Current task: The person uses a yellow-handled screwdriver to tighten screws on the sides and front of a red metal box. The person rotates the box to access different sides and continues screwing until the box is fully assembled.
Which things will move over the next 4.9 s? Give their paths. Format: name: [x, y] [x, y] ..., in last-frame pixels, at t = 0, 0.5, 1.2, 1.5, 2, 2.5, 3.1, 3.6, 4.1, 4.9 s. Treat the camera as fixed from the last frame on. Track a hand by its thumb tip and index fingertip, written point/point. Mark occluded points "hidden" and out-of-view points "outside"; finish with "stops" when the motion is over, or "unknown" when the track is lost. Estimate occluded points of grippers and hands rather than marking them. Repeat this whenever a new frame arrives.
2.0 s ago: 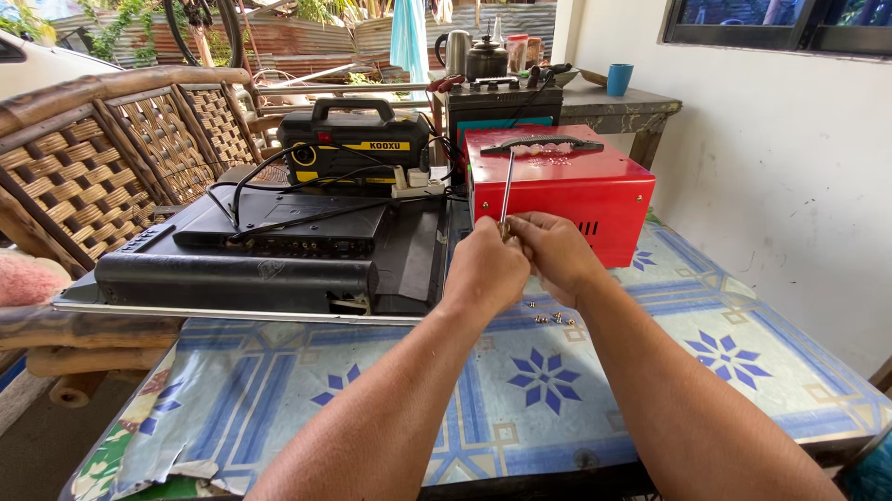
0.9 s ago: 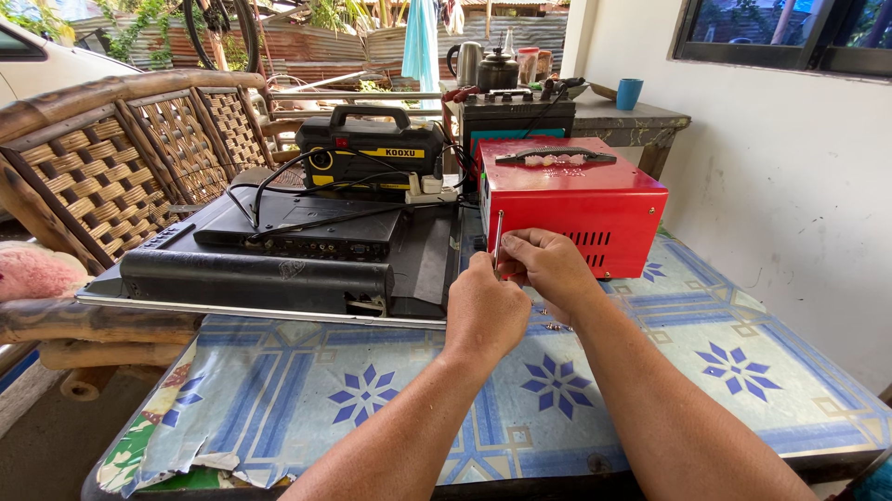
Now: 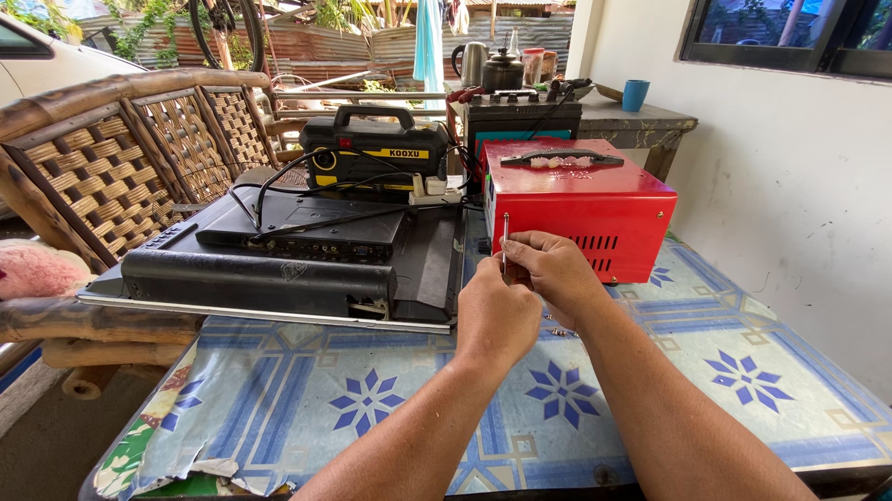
yellow-handled screwdriver: [503, 257] [514, 257] [510, 272] [517, 276] [522, 270] [516, 277] [511, 274] [506, 266] [507, 258] [510, 274]
left hand: [518, 285]/[511, 265] [517, 266]/[529, 262] [522, 267]/[519, 280] [515, 266]/[532, 273] [518, 252]/[529, 268] [512, 254]/[531, 268] [503, 253]/[523, 272] [505, 265]/[519, 284] [509, 259]/[520, 285] [514, 254]/[512, 279]
right hand: [510, 241]/[498, 244] [516, 234]/[509, 252] [507, 232]/[503, 241] [512, 232]/[500, 245] [512, 221]/[506, 238] [514, 230]/[500, 242] [506, 225]/[501, 239] stops

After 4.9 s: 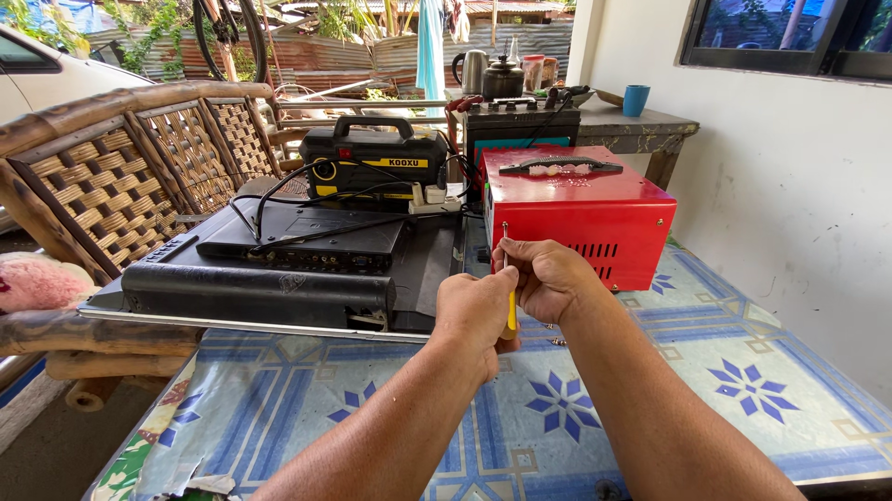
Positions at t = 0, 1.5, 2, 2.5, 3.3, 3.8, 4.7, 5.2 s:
yellow-handled screwdriver: [509, 285] [510, 288] [505, 283] [493, 273] [494, 302] [495, 265] [514, 240] [521, 234]
small silver screw: [505, 224] [505, 224] [505, 224] [507, 229] [529, 263] hidden hidden hidden
left hand: [512, 265]/[511, 290] [515, 269]/[530, 296] [498, 272]/[516, 297] [496, 289]/[505, 306] [493, 320]/[494, 336] [498, 278]/[501, 290] [520, 251]/[525, 260] [529, 245]/[532, 252]
right hand: [506, 234]/[500, 244] [509, 243]/[500, 250] [505, 241]/[501, 251] [516, 224]/[503, 236] [532, 246]/[523, 251] [538, 318]/[535, 308] [639, 236]/[650, 243] [634, 230]/[637, 235]

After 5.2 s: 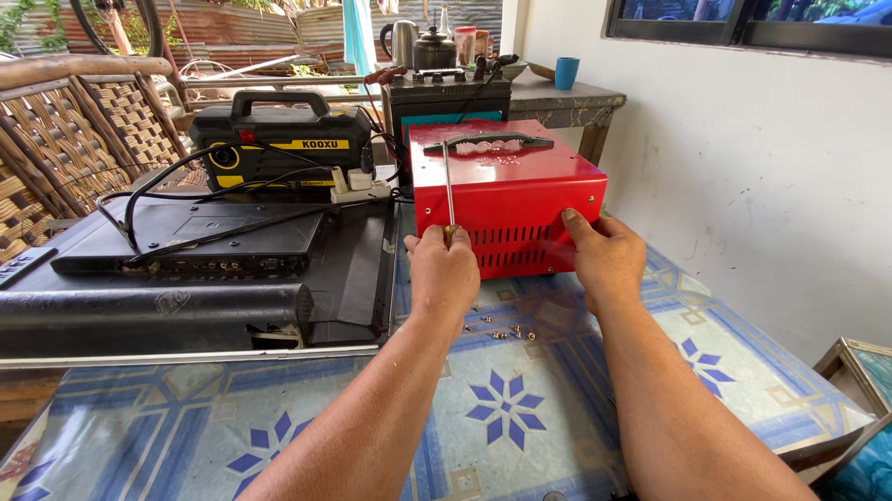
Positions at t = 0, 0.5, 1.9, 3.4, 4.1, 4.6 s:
yellow-handled screwdriver: [452, 220] [441, 229] [576, 278] [578, 255] stops
red metal box: [507, 198] [485, 196] stops
left hand: [460, 232]/[464, 239] [449, 237]/[441, 242] [582, 280]/[600, 299] [578, 260]/[607, 278] [563, 264]/[589, 283] [582, 261]/[581, 273]
right hand: [569, 210]/[573, 215] [550, 217]/[555, 221] [572, 222]/[558, 240] [575, 217]/[560, 237] [573, 210]/[563, 216] [570, 210]/[562, 217]

